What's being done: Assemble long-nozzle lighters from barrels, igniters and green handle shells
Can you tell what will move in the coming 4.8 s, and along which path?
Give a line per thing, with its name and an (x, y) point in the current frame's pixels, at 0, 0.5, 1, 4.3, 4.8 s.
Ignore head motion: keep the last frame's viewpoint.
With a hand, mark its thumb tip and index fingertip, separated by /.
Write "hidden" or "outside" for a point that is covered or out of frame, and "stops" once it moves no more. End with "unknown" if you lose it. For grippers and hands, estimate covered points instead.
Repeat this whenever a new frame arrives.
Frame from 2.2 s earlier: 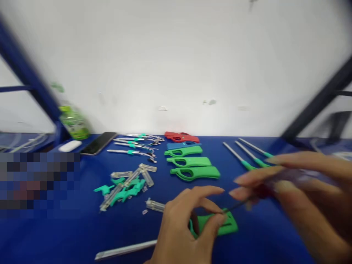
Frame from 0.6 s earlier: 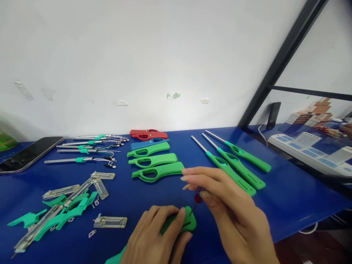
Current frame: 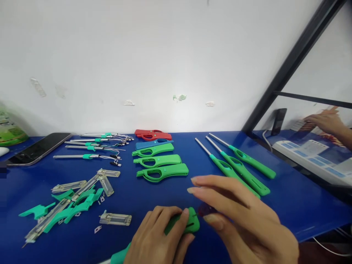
assembled green long-nozzle lighter: (171, 226) (171, 229) (171, 230) (220, 191) (220, 175)
screwdriver with red and purple handle: (203, 210) (209, 201) (207, 207) hidden hidden
right hand: (200, 207)/(190, 193) (211, 198)/(209, 185) (212, 203)/(196, 194) (226, 200)/(218, 194) (176, 180)/(176, 172)

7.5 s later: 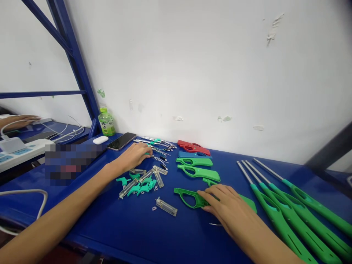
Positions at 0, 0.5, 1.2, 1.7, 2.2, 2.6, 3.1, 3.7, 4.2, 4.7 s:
green handle shell, open half: (202, 199) (204, 214) (209, 246) (210, 248) (211, 246) stops
metal barrel with wired igniter: (146, 155) (150, 161) (168, 230) (170, 232) (173, 232) stops
left hand: (153, 159)/(152, 153) (151, 163)/(155, 161) (164, 230)/(174, 227) (166, 232)/(179, 232) (165, 229)/(179, 232) (165, 231)/(179, 232) (166, 231)/(179, 230) stops

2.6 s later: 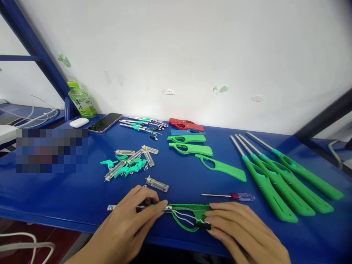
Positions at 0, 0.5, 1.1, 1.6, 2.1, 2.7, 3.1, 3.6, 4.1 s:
teal plastic trigger: hidden hidden hidden hidden hidden hidden hidden (134, 165) (146, 165)
left hand: (153, 208)/(169, 207) (155, 208)/(169, 206) (154, 209)/(168, 206) (154, 209)/(169, 204) (154, 209)/(168, 204) (148, 209)/(168, 201) (146, 213)/(164, 199) (143, 164)/(141, 155) (147, 168)/(145, 164)
right hand: (216, 230)/(208, 224) (222, 222)/(208, 219) (225, 223)/(211, 218) (226, 226)/(213, 224) (218, 221)/(206, 219) (216, 222)/(207, 221) (213, 225)/(207, 217) (213, 223)/(205, 217) (212, 221)/(204, 217)

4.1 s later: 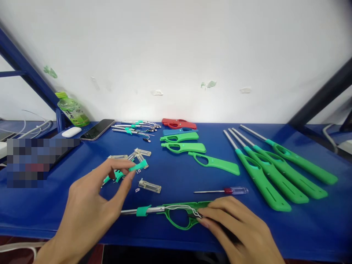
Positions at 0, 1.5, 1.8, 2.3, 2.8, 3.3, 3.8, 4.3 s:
teal plastic trigger: (134, 168) (173, 222) (171, 222) (184, 213) (185, 213) (187, 215) (185, 215) (185, 217)
left hand: (134, 171)/(133, 167) (162, 215)/(172, 218) (161, 221)/(167, 221) (174, 205)/(182, 213) (172, 204)/(179, 211) (175, 206)/(182, 216) (172, 206)/(177, 217) (171, 206)/(177, 219)
right hand: (204, 218)/(197, 215) (207, 216)/(196, 209) (209, 216)/(199, 215) (207, 216)/(200, 216) (207, 214)/(201, 217) (208, 214)/(203, 219) (208, 210)/(200, 215) (207, 215)/(200, 220)

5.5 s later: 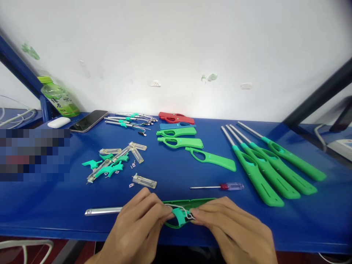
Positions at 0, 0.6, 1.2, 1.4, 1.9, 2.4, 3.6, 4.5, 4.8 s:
green handle shell, open half: (192, 205) (192, 205) (192, 207) (191, 207) (188, 213) (190, 211) (193, 208) stops
teal plastic trigger: (179, 216) (181, 216) (177, 210) (175, 208) (175, 206) (178, 208) (184, 216) stops
left hand: (160, 206)/(171, 218) (159, 203)/(172, 215) (159, 201)/(167, 215) (159, 198)/(167, 212) (161, 196)/(166, 209) (166, 200)/(172, 208) (166, 210)/(175, 217) (164, 209)/(173, 217) (165, 208)/(172, 214)
right hand: (207, 216)/(193, 220) (198, 219)/(199, 217) (199, 205)/(190, 203) (190, 203)/(181, 201) (195, 186)/(175, 190) (199, 213)/(195, 211) (200, 217)/(197, 217) (208, 216)/(196, 220) (205, 216)/(199, 219)

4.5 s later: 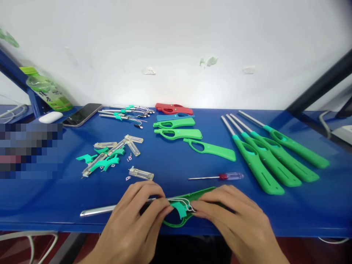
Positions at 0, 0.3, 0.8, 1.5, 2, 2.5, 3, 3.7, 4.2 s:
left hand: (160, 202)/(169, 209) (162, 201)/(168, 206) (155, 204)/(170, 207) (142, 201)/(154, 193) (133, 201)/(153, 191) (127, 207)/(155, 196) (113, 213)/(156, 193) (118, 209)/(156, 191) (124, 201)/(158, 193)
right hand: (205, 208)/(193, 212) (202, 208)/(196, 211) (201, 212)/(192, 210) (200, 210)/(195, 205) (200, 209)/(193, 204) (201, 211)/(193, 205) (205, 208)/(193, 206) (204, 207)/(193, 206) (190, 192)/(178, 183)

